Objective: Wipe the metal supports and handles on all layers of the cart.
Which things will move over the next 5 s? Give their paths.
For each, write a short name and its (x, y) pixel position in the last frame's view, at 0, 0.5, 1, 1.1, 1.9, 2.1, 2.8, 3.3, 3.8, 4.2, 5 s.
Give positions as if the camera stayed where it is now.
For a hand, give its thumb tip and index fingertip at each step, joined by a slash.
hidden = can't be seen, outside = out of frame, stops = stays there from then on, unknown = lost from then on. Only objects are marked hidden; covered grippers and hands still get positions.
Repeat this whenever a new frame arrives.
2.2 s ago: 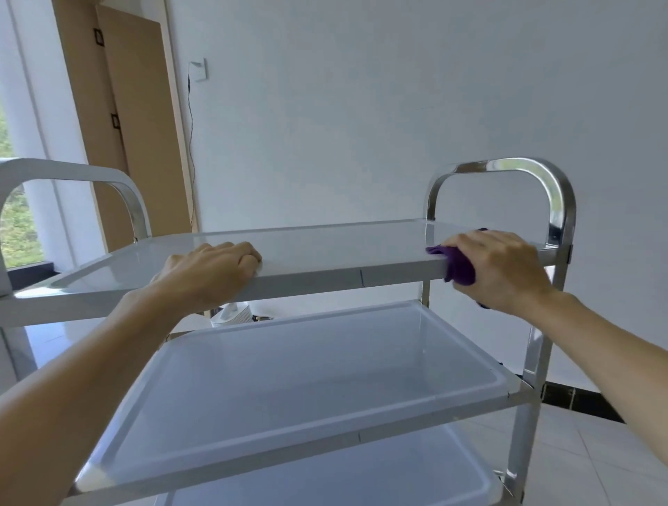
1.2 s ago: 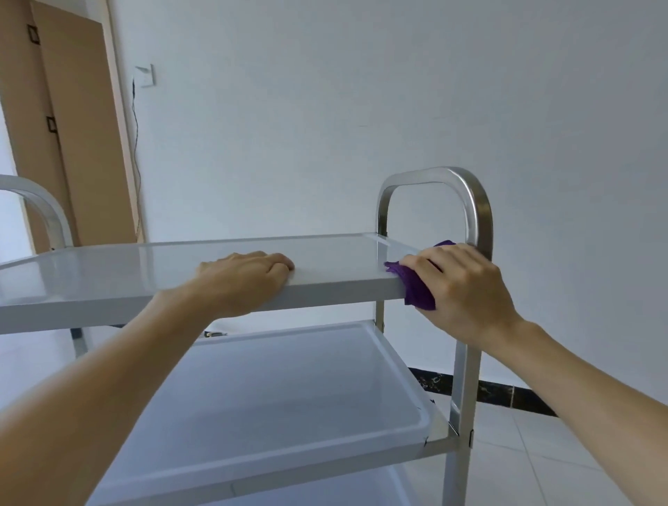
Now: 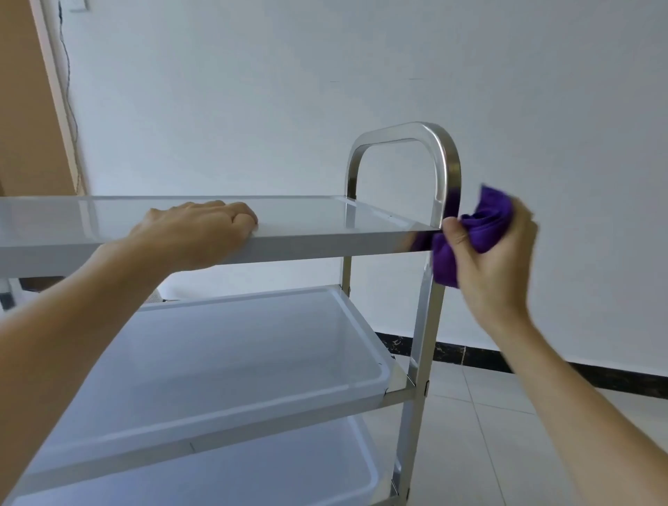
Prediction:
purple towel: (475, 234) (418, 319) (432, 256) (426, 273) (416, 365) (417, 370) (445, 471) (443, 468) (485, 450) (421, 414) (384, 414)
right hand: (439, 224)/(482, 202) (402, 315)/(428, 297) (409, 252)/(441, 231) (407, 267)/(436, 247) (401, 362)/(415, 349) (401, 363)/(417, 352) (419, 457)/(451, 439) (420, 456)/(445, 448) (443, 445)/(482, 407) (436, 466)/(394, 392) (384, 435)/(376, 395)

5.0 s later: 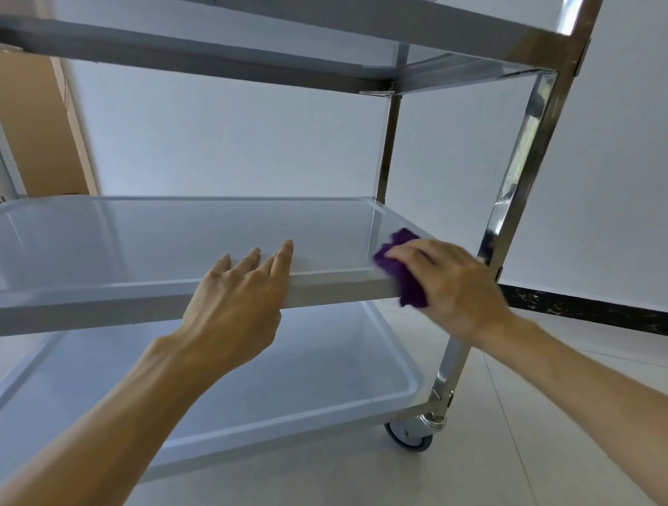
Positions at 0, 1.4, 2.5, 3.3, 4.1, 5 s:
purple towel: (403, 271) (227, 289) (273, 289) (218, 290) (112, 303) (43, 439)
left hand: (275, 298)/(285, 232) (240, 333)/(239, 238) (269, 325)/(281, 250) (238, 336)/(228, 249) (136, 344)/(133, 222) outside
right hand: (402, 294)/(395, 250) (411, 290)/(391, 256) (394, 294)/(360, 261) (406, 291)/(371, 259) (351, 334)/(355, 260) (35, 477)/(17, 414)

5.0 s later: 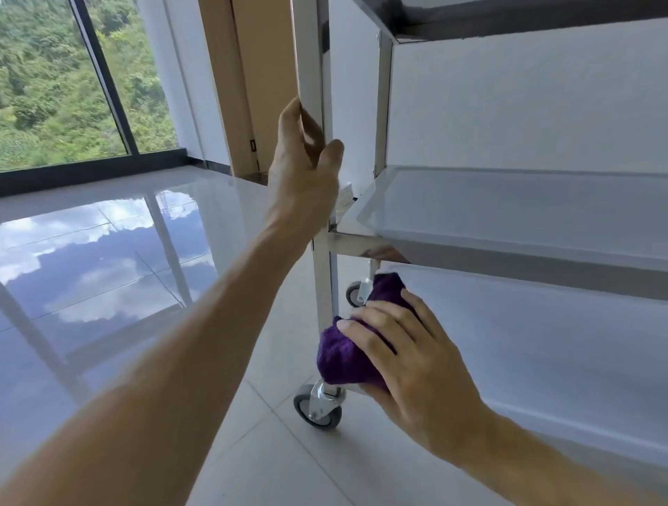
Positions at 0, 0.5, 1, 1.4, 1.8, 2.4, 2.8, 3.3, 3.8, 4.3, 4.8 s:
purple towel: (355, 344) (321, 287) (326, 356) (315, 307) (352, 355) (353, 369) (466, 408) (365, 383) (557, 434) (553, 432) (489, 405)
left hand: (334, 141)/(315, 107) (328, 170)/(317, 151) (330, 171)/(312, 136) (328, 174)/(311, 135) (341, 207)/(329, 199) (330, 218)/(333, 229) (331, 218)/(332, 229) (330, 218)/(331, 229) (325, 242)/(335, 247) (405, 380)/(406, 356) (422, 422)/(444, 358)
right hand: (349, 369)/(343, 321) (292, 276)/(320, 257) (306, 352)/(325, 328) (294, 310)/(323, 277) (337, 363)/(348, 338) (339, 394)/(345, 344) (475, 452)/(463, 389) (367, 399)/(361, 350) (546, 472)/(550, 400) outside/(563, 415) (496, 430)/(492, 370)

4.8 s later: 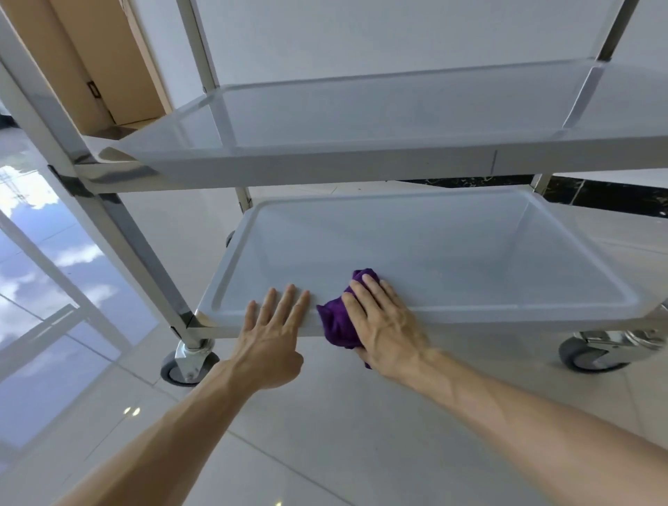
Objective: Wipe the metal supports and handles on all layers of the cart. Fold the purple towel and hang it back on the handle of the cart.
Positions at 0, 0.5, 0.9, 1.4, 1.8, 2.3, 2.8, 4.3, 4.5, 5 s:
purple towel: (344, 315) (490, 314) (338, 315) (510, 310) (475, 309) (561, 306) (555, 323) hidden hidden outside
three-tier metal cart: (407, 120) (407, 120) (407, 120) (407, 120) (407, 120) (407, 120) (407, 120) (407, 120) (407, 120) (419, 45)
left hand: (290, 348)/(302, 284) (297, 349)/(303, 282) (290, 347)/(299, 282) (263, 338)/(279, 276) (400, 321)/(405, 267) (411, 335)/(425, 276) (422, 346)/(427, 284) unknown
right hand: (353, 334)/(344, 283) (512, 373)/(501, 305) (355, 325)/(342, 279) (513, 341)/(509, 276) (487, 334)/(479, 278) (568, 334)/(565, 271) (542, 326)/(528, 288) unknown

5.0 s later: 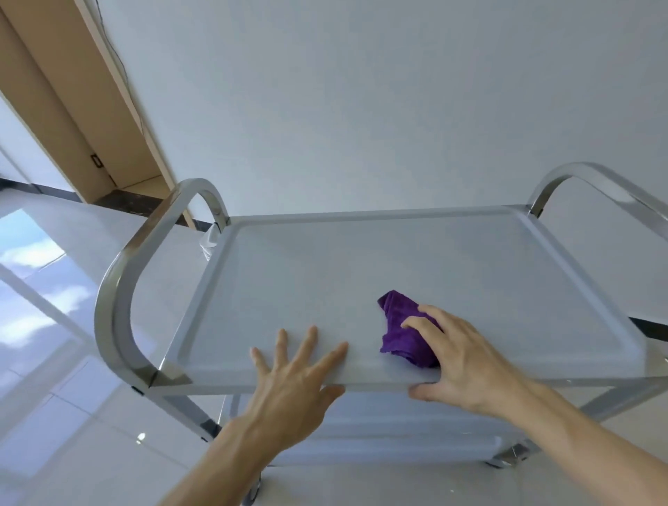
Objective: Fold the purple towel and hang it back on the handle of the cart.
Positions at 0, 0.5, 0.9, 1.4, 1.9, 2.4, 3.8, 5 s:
purple towel: (408, 332) (429, 296) (440, 255) (450, 217) (454, 198) (447, 189) (474, 42) (434, 56)
three-tier metal cart: (391, 329) (414, 308) (426, 277) (434, 243) (442, 222) (443, 208) (448, 187) (448, 187)
left hand: (340, 383)/(343, 338) (361, 333)/(369, 298) (384, 284)/(388, 256) (409, 234)/(405, 224) (409, 222)/(410, 205) (404, 210)/(407, 195) (444, 50)/(447, 67) (440, 59)/(440, 69)
right hand: (408, 396)/(402, 320) (417, 351)/(423, 291) (430, 298)/(436, 252) (443, 252)/(448, 217) (447, 228)/(451, 199) (441, 217)/(444, 192) (485, 25)/(467, 53) (444, 39)/(435, 67)

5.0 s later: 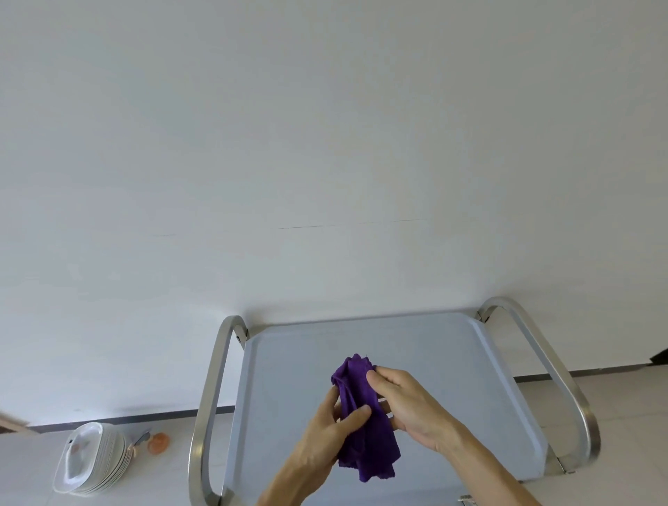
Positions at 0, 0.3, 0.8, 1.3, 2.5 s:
purple towel: (365, 415) (345, 415) (256, 409) (202, 381) (198, 383)
left hand: (372, 411)/(366, 385) (299, 406)/(310, 387) (168, 401)/(179, 373) (130, 369)/(144, 347) (185, 390)/(195, 380)
right hand: (366, 372)/(361, 395) (392, 359)/(384, 373) (332, 370)/(321, 360) (264, 347)/(250, 342) (252, 395)/(250, 392)

